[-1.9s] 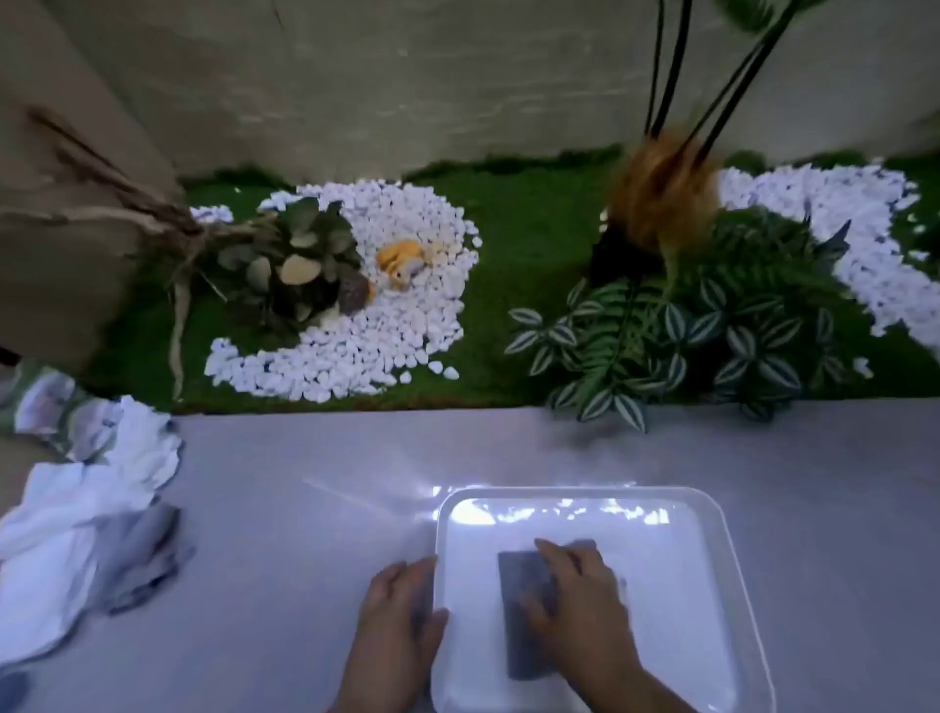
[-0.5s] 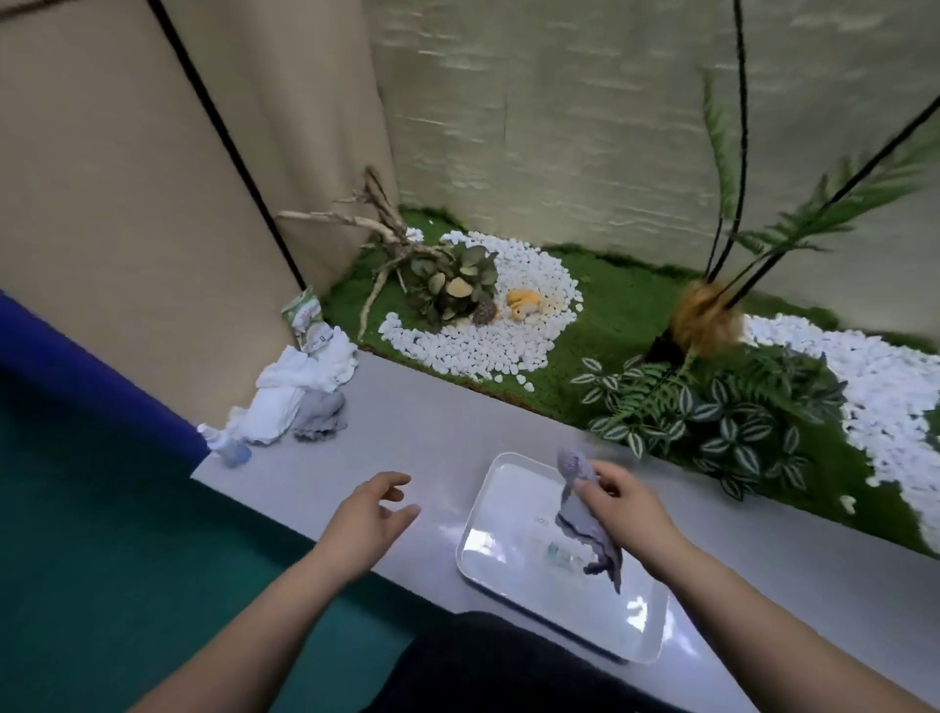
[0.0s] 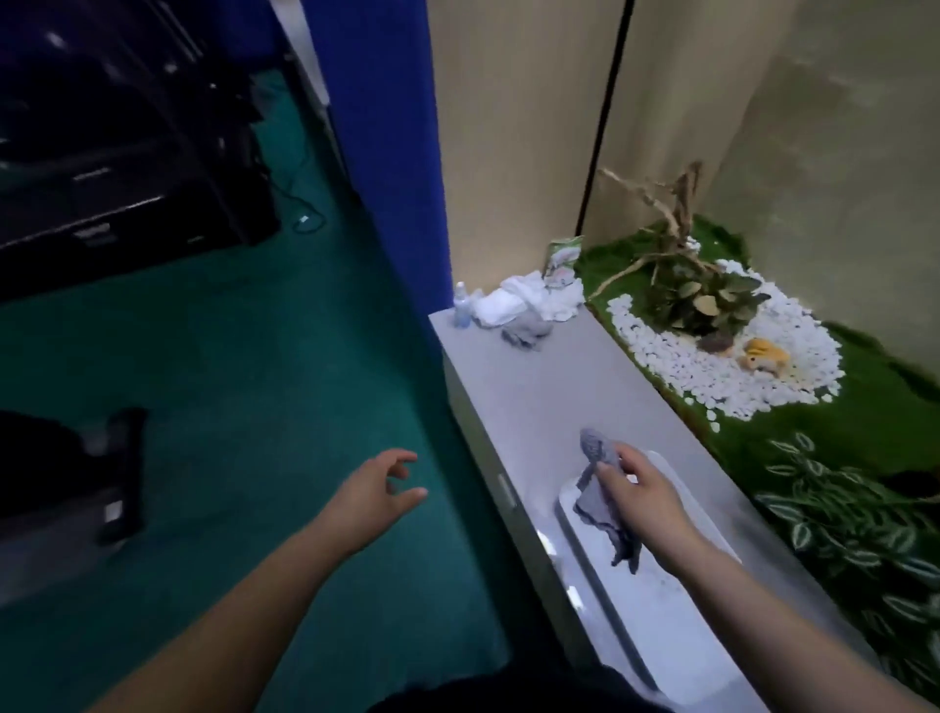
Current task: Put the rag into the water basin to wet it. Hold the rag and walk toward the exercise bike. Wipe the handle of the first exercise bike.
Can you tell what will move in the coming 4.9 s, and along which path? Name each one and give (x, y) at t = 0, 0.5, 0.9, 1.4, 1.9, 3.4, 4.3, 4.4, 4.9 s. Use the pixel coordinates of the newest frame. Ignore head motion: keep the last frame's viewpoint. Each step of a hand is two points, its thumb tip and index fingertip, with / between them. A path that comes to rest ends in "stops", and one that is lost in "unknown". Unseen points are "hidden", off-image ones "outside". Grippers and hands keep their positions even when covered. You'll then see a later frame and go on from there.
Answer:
small gray rag: (602, 497) (247, 608) outside outside outside outside outside outside outside
left hand: (426, 490)/(416, 458) outside outside outside outside outside outside outside outside
right hand: (600, 458)/(590, 450) (221, 579)/(217, 562) outside outside outside outside outside outside outside

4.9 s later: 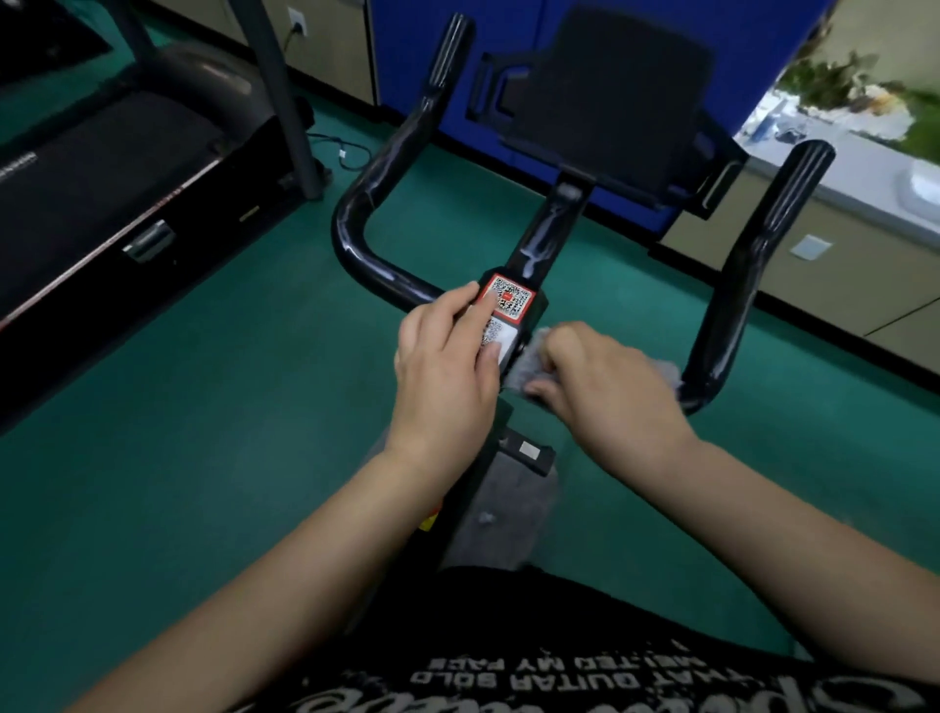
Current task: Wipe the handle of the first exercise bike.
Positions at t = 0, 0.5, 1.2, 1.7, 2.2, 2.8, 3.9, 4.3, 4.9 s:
small gray rag: (535, 368) (546, 362) (649, 375) (703, 381) (725, 355) (742, 306) (820, 157) (776, 293) (741, 258)
left hand: (484, 341)/(484, 291) (492, 343)/(488, 288) (512, 337)/(497, 288) stops
right hand: (528, 387)/(554, 368) (531, 374)/(560, 344) (580, 398)/(591, 365) (686, 397)/(665, 368) (734, 357)/(741, 325) (744, 304)/(751, 292) (829, 143)/(817, 141) (792, 273)/(774, 271) (747, 260)/(728, 253)

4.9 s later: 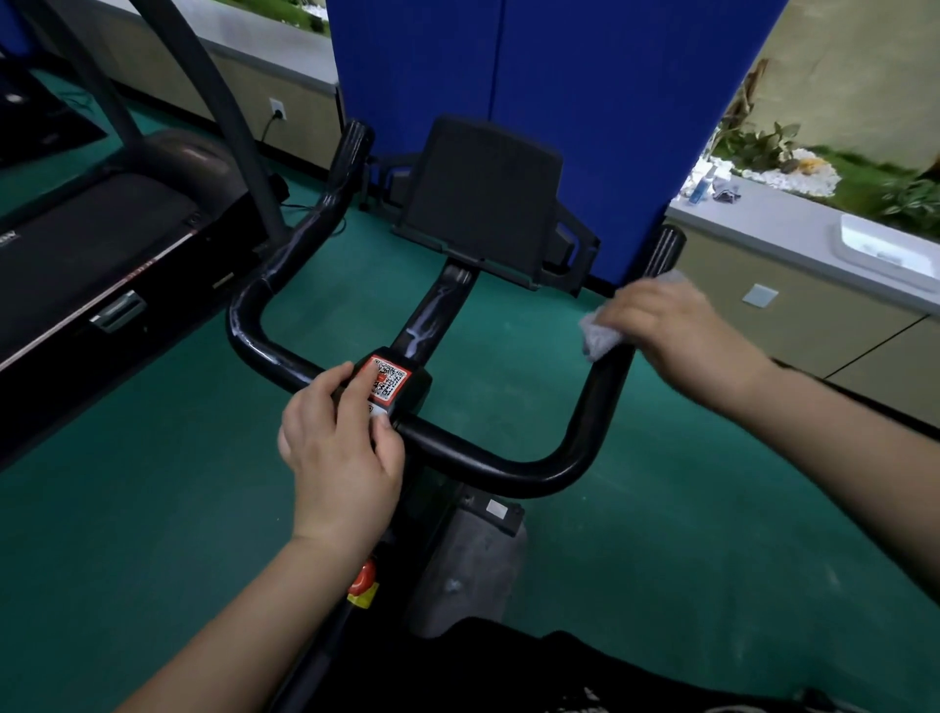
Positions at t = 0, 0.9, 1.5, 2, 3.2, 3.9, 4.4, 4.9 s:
small gray rag: (609, 329) (574, 403) (443, 427) (487, 402) (414, 312) (428, 280) (400, 317) (438, 359)
right hand: (612, 332)/(601, 324) (498, 439)/(514, 445) (446, 417)/(443, 422) (473, 373)/(464, 372) (420, 321)/(412, 307) (446, 296)/(431, 263) (399, 334)/(388, 327) (435, 337)/(429, 313)

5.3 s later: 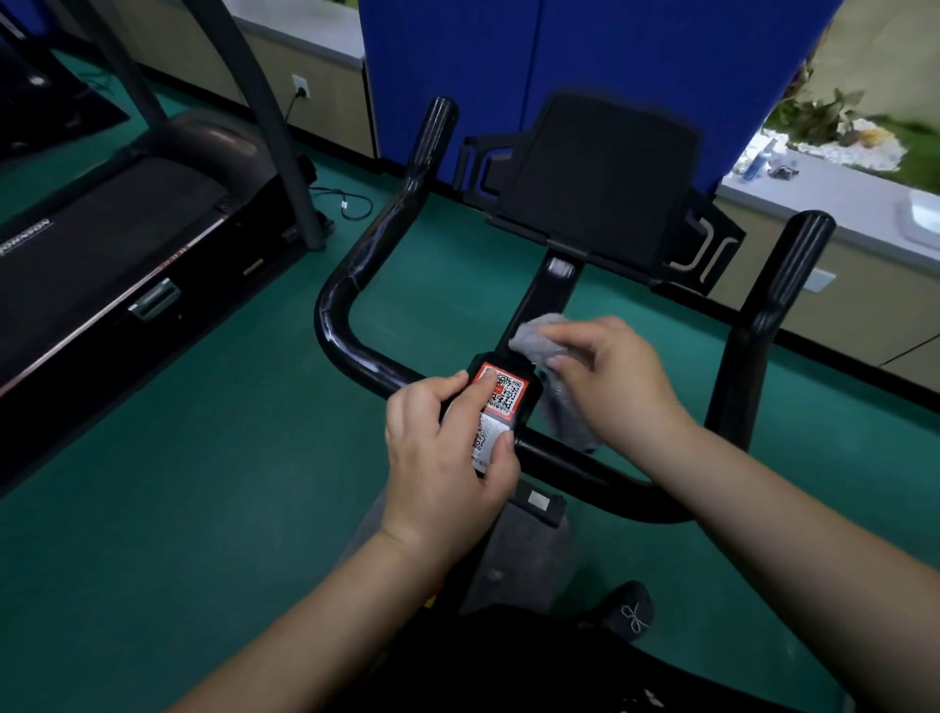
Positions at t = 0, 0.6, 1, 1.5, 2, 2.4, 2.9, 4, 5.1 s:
small gray rag: (549, 365) (474, 339) (400, 332) (432, 371) (441, 373) (352, 325) (331, 318) (374, 250) (415, 185)
left hand: (498, 425)/(478, 373) (448, 366)/(425, 308) (372, 365)/(365, 355) (431, 376)/(449, 351) (433, 377)/(442, 355) (339, 308)/(349, 302) (345, 314)/(282, 289) (386, 252)/(346, 226) (427, 190)/(399, 192)
right hand: (546, 353)/(526, 330) (471, 348)/(463, 297) (480, 358)/(483, 316) (479, 387)/(477, 362) (478, 389)/(475, 364) (476, 388)/(472, 360) (475, 388)/(471, 360) (465, 383)/(467, 356) (463, 383)/(463, 359)

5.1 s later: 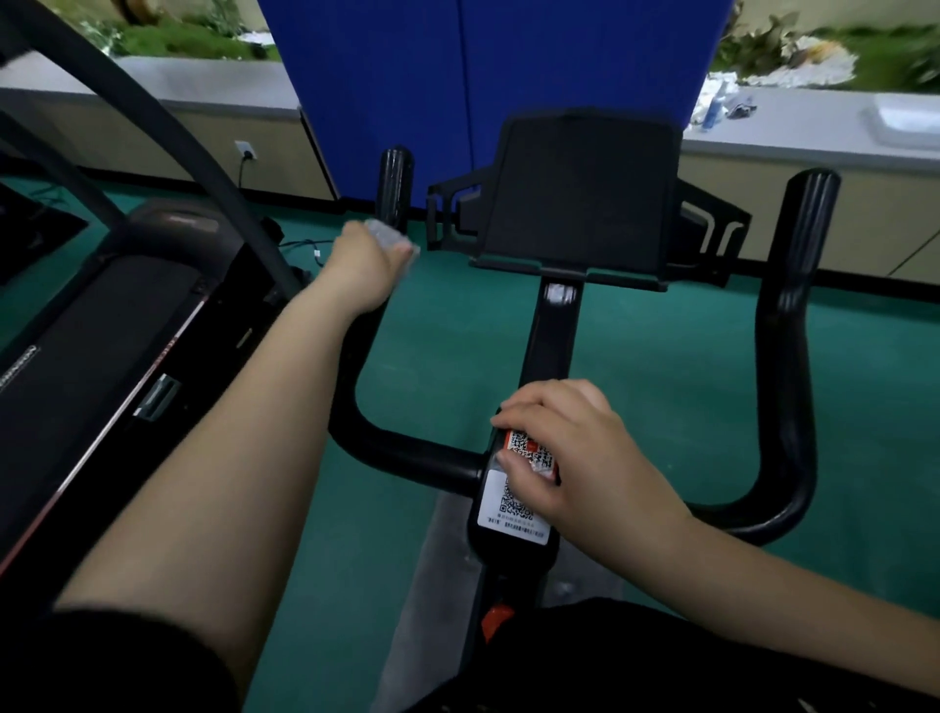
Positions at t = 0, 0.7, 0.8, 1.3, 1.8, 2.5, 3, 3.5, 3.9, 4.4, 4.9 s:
small gray rag: (389, 241) (396, 144) (396, 128) (385, 205) (384, 259) (340, 365) (373, 482) (434, 437) (415, 439) (453, 446) (429, 447)
left hand: (403, 244)/(374, 251) (409, 129)/(380, 133) (407, 114)/(377, 120) (404, 212)/(358, 203) (414, 268)/(368, 256) (350, 334)/(356, 371) (387, 456)/(370, 452) (445, 451)/(438, 413) (410, 450)/(405, 422) (443, 467)/(439, 440) (460, 476)/(452, 444)
right hand: (500, 452)/(491, 422) (500, 451)/(491, 423) (501, 452)/(492, 424) (499, 453)/(490, 425) (506, 453)/(494, 424) (506, 456)/(494, 427) (506, 452)/(495, 426) (510, 456)/(499, 427) (507, 455)/(494, 426) (506, 452)/(491, 425) (519, 459)/(500, 424)

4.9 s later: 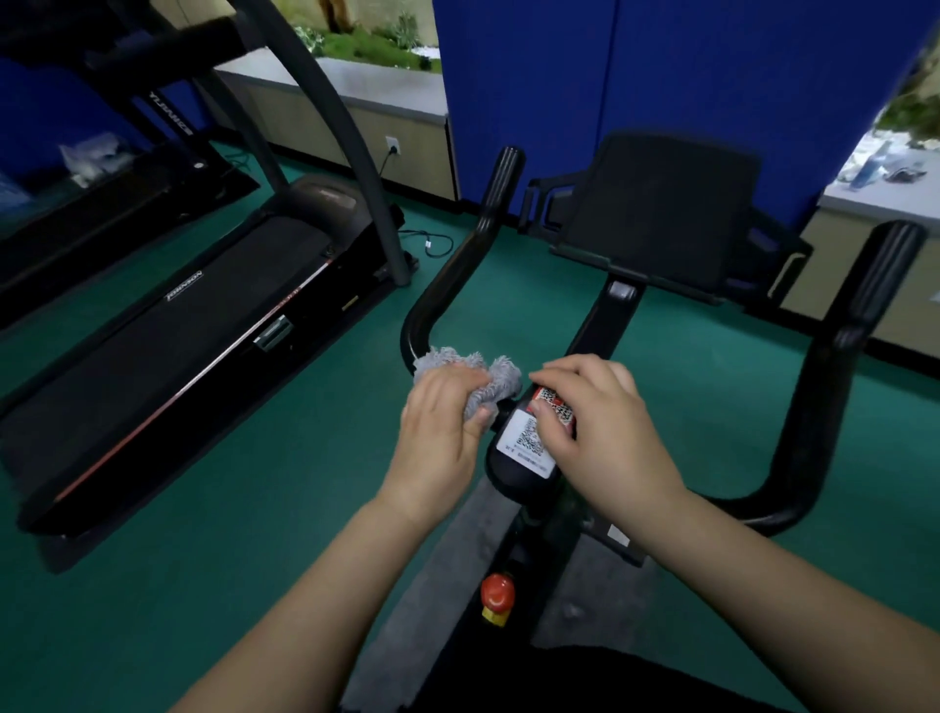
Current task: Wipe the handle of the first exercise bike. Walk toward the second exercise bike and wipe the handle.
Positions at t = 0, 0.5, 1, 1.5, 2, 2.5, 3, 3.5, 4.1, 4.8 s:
small gray rag: (470, 376) (489, 608) outside outside hidden hidden hidden hidden hidden hidden
left hand: (487, 402)/(488, 382) (498, 600)/(480, 581) outside outside unknown
right hand: (537, 403)/(531, 375) (737, 622)/(710, 574) outside unknown

